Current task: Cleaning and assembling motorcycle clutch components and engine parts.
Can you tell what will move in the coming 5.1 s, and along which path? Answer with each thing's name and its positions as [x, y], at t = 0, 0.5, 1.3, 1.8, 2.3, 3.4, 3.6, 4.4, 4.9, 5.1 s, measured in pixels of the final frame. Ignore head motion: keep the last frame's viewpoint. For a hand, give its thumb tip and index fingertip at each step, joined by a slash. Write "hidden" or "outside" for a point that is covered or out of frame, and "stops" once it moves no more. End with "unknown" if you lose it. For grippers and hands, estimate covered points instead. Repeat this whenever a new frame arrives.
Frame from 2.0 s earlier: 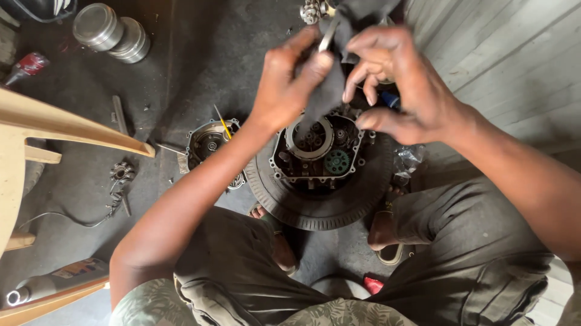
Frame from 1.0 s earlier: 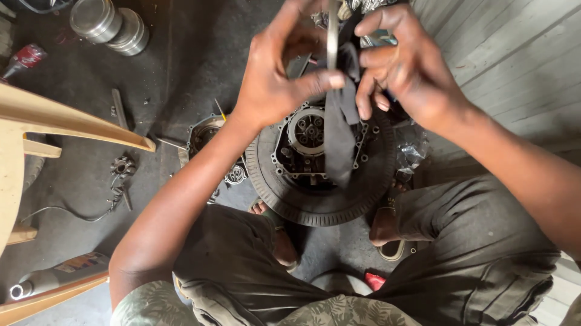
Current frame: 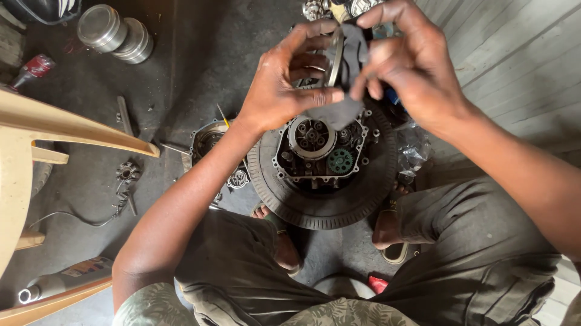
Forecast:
round perforated metal clutch plate: [335, 58] [336, 62] [309, 43] [328, 64] [351, 98] [301, 68] [309, 66] [312, 78] [327, 60] [336, 64]
dark grey cloth rag: [350, 77] [348, 91] [326, 97] [312, 113] hidden [333, 103] [324, 102] [325, 97] [331, 113] [331, 127]
left hand: [343, 99]/[333, 26] [342, 100]/[339, 20] [318, 98]/[304, 4] [339, 109]/[338, 28] [332, 111]/[371, 99] [275, 40]/[319, 25] [289, 41]/[329, 39] [328, 54]/[307, 32] [343, 114]/[334, 12] [350, 116]/[339, 15]
right hand: [383, 37]/[366, 27] [351, 52]/[349, 43] [341, 118]/[327, 47] [386, 64]/[335, 26] [418, 21]/[349, 16] [372, 68]/[368, 52] [351, 86]/[341, 88] [386, 113]/[344, 34] [416, 52]/[341, 39] [405, 49]/[346, 38]

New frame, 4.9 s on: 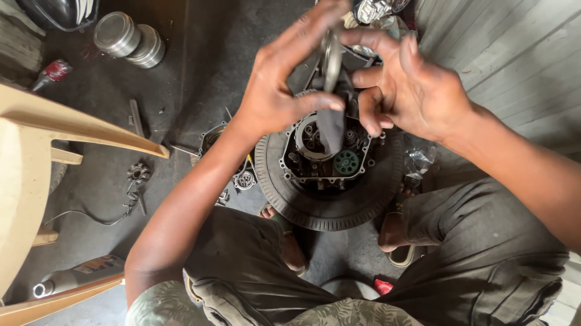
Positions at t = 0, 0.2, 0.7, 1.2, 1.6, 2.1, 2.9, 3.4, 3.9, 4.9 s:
round perforated metal clutch plate: [330, 62] [339, 66] [331, 57] [304, 49] [312, 57] [329, 92] [325, 83] [317, 50] [314, 49] [295, 59]
dark grey cloth rag: [334, 113] [335, 127] [343, 123] [357, 86] [339, 99] [345, 80] [344, 64] [339, 102] [328, 114] [334, 92]
left hand: [346, 114]/[337, 15] [353, 117]/[342, 17] [347, 110]/[336, 6] [302, 84]/outside [304, 93]/[313, 10] [342, 137]/[343, 55] [334, 120]/[332, 44] [335, 102]/[310, 10] [338, 103]/[322, 2] [299, 102]/[304, 13]
right hand: [418, 52]/[344, 42] [407, 49]/[350, 41] [346, 104]/[350, 42] [374, 50]/[380, 38] [366, 69]/[364, 57] [372, 86]/[354, 8] [404, 68]/[354, 13] [378, 113]/[357, 11] [370, 87]/[341, 28] [358, 69]/[349, 61]

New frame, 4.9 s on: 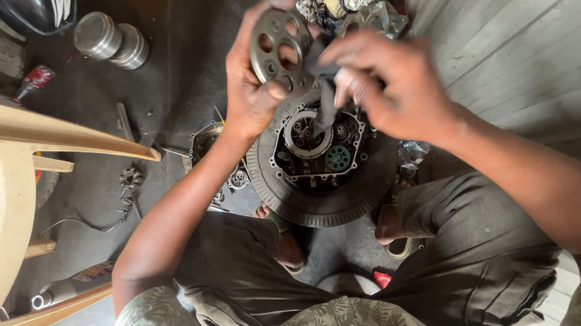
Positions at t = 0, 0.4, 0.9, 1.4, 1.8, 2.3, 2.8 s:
round perforated metal clutch plate: [281, 53] [292, 74] [313, 47] [314, 57] [316, 64] [316, 54] [304, 51]
dark grey cloth rag: [324, 86] [321, 83] [323, 91] [328, 98] [332, 89] [344, 96] [339, 112]
left hand: [286, 99]/[289, 3] [329, 128]/[301, 29] [323, 83]/[321, 6] [339, 96]/[326, 14] [342, 113]/[319, 16] [330, 79]/[303, 8] [311, 103]/[305, 16]
right hand: [349, 61]/[339, 53] [342, 99]/[319, 35] [357, 69]/outside [368, 69]/outside [381, 61]/[339, 16] [356, 49]/[360, 22] [349, 83]/[340, 67]

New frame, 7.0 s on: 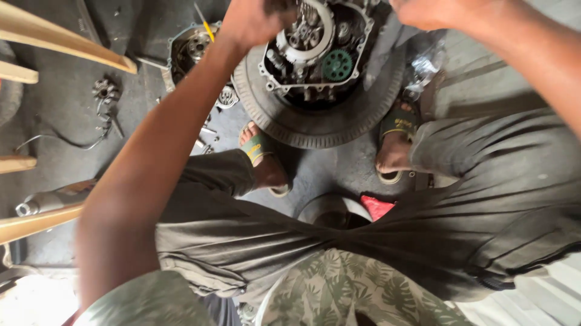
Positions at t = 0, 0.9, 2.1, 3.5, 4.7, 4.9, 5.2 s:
dark grey cloth rag: [386, 45] [396, 23] [359, 58] [364, 7] [394, 38] [396, 30] [385, 33]
right hand: [399, 9]/[415, 14] [375, 11]/outside [360, 73]/[341, 61] outside outside outside outside

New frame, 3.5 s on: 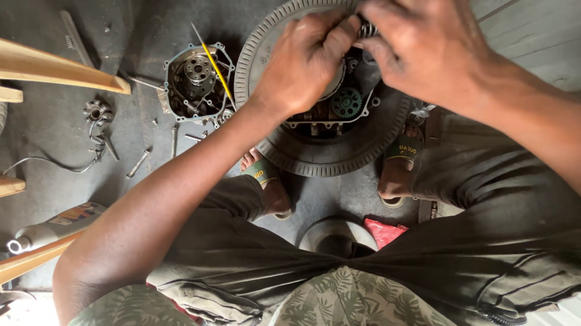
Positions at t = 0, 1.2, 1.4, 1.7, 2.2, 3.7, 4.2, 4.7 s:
dark grey cloth rag: [370, 56] [396, 78] [400, 74] [388, 73] [396, 75] [386, 56] [405, 39] [412, 43]
metal coil spring: [365, 30] [382, 4] outside [354, 35] [360, 32] [359, 32] outside outside
metal coil spring: hidden hidden hidden hidden hidden hidden [355, 16] outside
metal coil spring: hidden hidden hidden hidden hidden hidden [315, 29] [299, 20]
left hand: [353, 23]/[352, 21] [330, 86]/[317, 71] [326, 81]/[317, 72] [342, 37]/[339, 28] [354, 39]/[348, 11] [329, 69]/[316, 53] [351, 30]/[346, 13] [347, 16]/outside
right hand: [368, 44]/[363, 15] [373, 27]/[381, 0] [376, 13]/outside [363, 25]/[376, 28] [378, 37]/[375, 45] [364, 44]/[369, 25] outside outside

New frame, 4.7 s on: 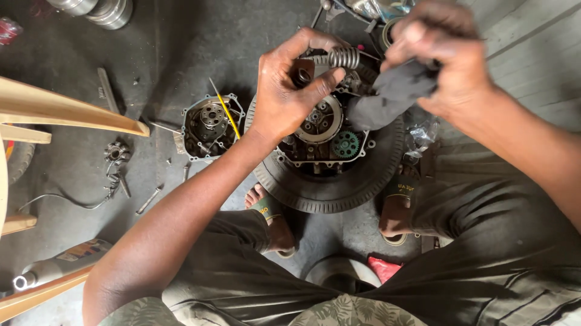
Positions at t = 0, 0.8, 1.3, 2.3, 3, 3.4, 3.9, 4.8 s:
dark grey cloth rag: [395, 92] [391, 112] [385, 129] [394, 116] [387, 126] [394, 123] [387, 129] [407, 108]
metal coil spring: [408, 45] [444, 59] [435, 107] [433, 82] [444, 82] [431, 97] [433, 93] [455, 65]
metal coil spring: [343, 58] [352, 69] [362, 83] [364, 80] [356, 70] [359, 77] [365, 76] [370, 79]
metal coil spring: [303, 75] [310, 88] hidden hidden hidden [325, 94] [318, 77] [321, 83]
left hand: [342, 72]/[335, 58] [348, 82]/[337, 63] [353, 77]/[342, 108] [356, 95]/[353, 65] [363, 84]/[353, 62] [368, 93]/[363, 75] [364, 76]/[354, 78] [363, 91]/[371, 71]
right hand: [401, 41]/[403, 45] [411, 65]/[403, 78] [389, 126]/[391, 120] [438, 46]/[406, 87] [420, 68]/[399, 92] [444, 77]/[403, 104] [416, 99]/[392, 103] outside/[434, 69]

